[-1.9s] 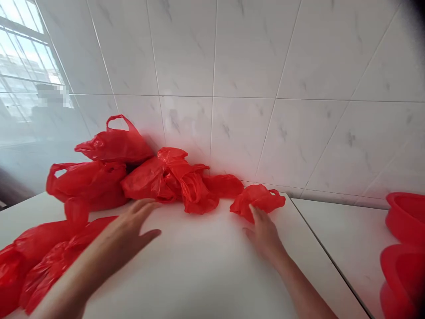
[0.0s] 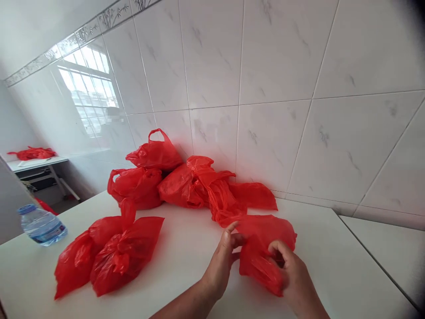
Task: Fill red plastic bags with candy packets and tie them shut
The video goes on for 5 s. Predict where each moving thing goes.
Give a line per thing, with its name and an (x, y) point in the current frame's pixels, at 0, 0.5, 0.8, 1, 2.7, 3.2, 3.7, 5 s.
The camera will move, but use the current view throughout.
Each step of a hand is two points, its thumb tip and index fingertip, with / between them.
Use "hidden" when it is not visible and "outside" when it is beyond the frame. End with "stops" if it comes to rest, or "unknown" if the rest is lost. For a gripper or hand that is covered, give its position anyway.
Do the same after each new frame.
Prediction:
red plastic bag with handles: (264, 248) (276, 249) (280, 252) (276, 262) (265, 260) (269, 277) (251, 265) (268, 283)
left hand: (228, 232)/(241, 227) (250, 256)/(248, 262) (221, 224)/(224, 235) (240, 247)/(237, 248) (236, 235)/(232, 227) (224, 258)/(245, 240) unknown
right hand: (266, 262)/(273, 263) (311, 238)/(317, 238) (315, 240)/(316, 241) (312, 242)/(312, 244) (299, 273)/(289, 262) (300, 281)/(311, 289) (282, 266)/(269, 258) (284, 265)/(281, 268)

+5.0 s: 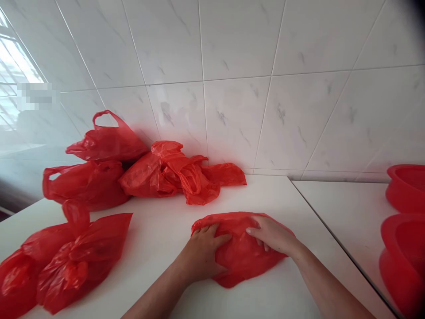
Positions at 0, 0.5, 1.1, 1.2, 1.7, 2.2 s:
left hand: (223, 270)/(232, 238) (227, 258)/(234, 237) (223, 247)/(226, 224) (216, 232)/(220, 221) (201, 223)/(210, 213) (202, 221)/(202, 209)
right hand: (251, 229)/(249, 232) (249, 220)/(241, 217) (252, 240)/(243, 215) (252, 237)/(241, 217) (239, 232)/(230, 232) (232, 241)/(224, 229)

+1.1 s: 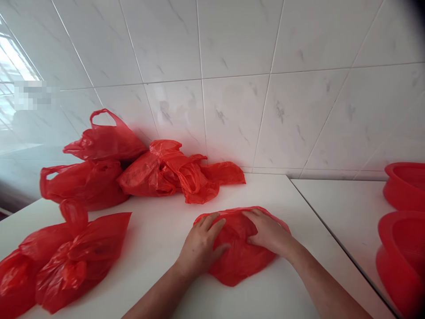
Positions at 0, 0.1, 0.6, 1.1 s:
red plastic bag with handles: (239, 245) (239, 246) (232, 245) (230, 244)
left hand: (222, 245)/(225, 222) (215, 230)/(219, 220) (200, 222)/(209, 212) (201, 220)/(201, 208)
right hand: (251, 238)/(241, 213) (250, 235)/(240, 215) (238, 230)/(229, 230) (231, 240)/(223, 227)

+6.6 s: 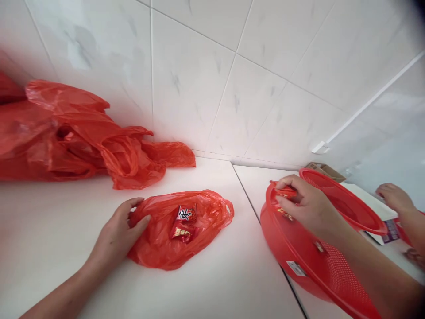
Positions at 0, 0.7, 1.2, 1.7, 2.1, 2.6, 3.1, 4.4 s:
red plastic bag with handles: (176, 229) (173, 230) (175, 229) (177, 228) (177, 226) (176, 227) (180, 226) (199, 215)
orange-red candy packets: (286, 198) (168, 231) (168, 231) (168, 231) (168, 231) (168, 231) (168, 231) hidden
dark red candy packet: (285, 213) (285, 213) (257, 219) (219, 226) (178, 234) (178, 234) (178, 234) hidden

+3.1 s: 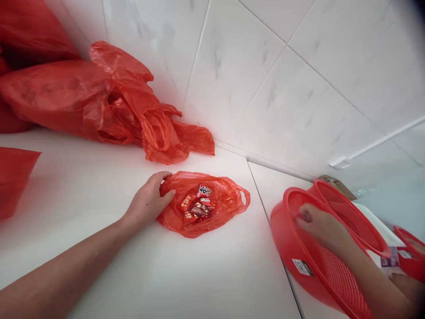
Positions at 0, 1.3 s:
red plastic bag with handles: (201, 204) (237, 195)
left hand: (174, 189)/(170, 177) (165, 142)/(158, 121)

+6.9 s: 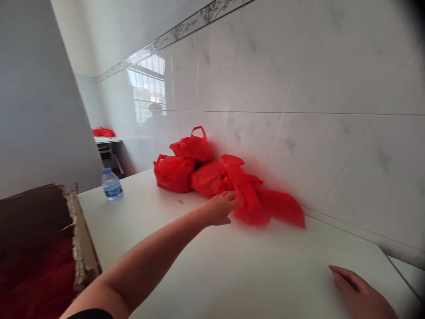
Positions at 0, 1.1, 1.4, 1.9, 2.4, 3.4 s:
flat red plastic bag: (282, 206) outside (407, 260) outside outside outside
crumpled red plastic bag: (251, 202) (313, 251) (324, 245) stops
loose empty red plastic bag: (233, 170) (229, 213) (222, 243) (248, 262) (254, 216) (247, 210)
left hand: (228, 222)/(242, 204) (258, 272)/(272, 246) (242, 249)/(254, 238) outside/(283, 281) (277, 245)/(277, 226) (271, 233)/(265, 239)
right hand: (338, 274)/(332, 272) (358, 255)/(393, 252) (349, 262)/(360, 249) (391, 307)/(381, 311) outside outside

